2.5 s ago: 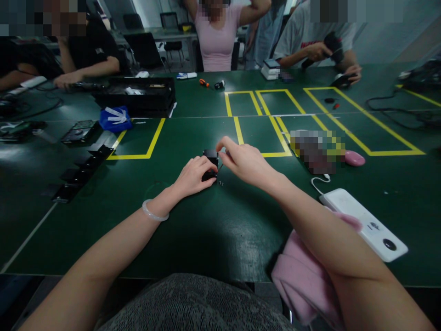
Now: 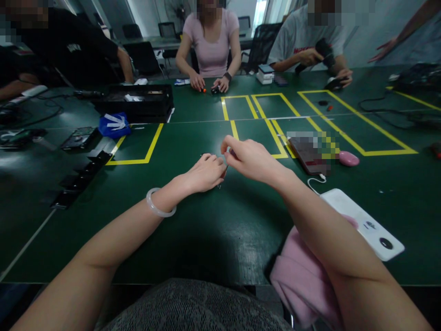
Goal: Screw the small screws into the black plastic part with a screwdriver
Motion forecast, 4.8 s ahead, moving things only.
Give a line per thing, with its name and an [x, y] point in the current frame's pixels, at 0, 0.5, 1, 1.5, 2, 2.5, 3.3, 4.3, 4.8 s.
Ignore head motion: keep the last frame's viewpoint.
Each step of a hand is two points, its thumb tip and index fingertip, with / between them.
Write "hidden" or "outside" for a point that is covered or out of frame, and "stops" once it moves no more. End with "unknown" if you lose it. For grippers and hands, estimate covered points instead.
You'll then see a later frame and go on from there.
small purple-handled screwdriver: [227, 154] [235, 153] [232, 149] [232, 146] [230, 149] [226, 154] [221, 160] [214, 164] [215, 159]
left hand: [222, 178]/[219, 177] [223, 180]/[220, 182] [211, 171]/[211, 164] [212, 179]/[212, 169] [206, 182]/[201, 165] [202, 181]/[209, 170] [204, 183]/[211, 170] [198, 183]/[209, 172] [206, 182]/[210, 171]
right hand: [227, 153]/[221, 151] [235, 147]/[228, 146] [228, 145]/[228, 145] [226, 147]/[225, 147] [222, 146]/[225, 150] [216, 150]/[222, 154] [211, 158]/[219, 161] [207, 157]/[212, 158] [212, 150]/[212, 148]

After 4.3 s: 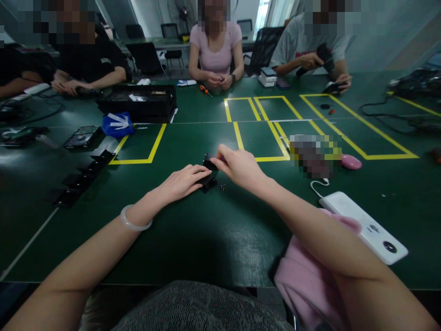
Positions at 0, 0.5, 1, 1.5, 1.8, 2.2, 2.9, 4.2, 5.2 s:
left hand: [200, 183]/[212, 173] [208, 183]/[212, 172] stops
right hand: [211, 158]/[215, 159] [216, 151]/[216, 149] [214, 150]/[216, 149] [218, 152]/[216, 148] stops

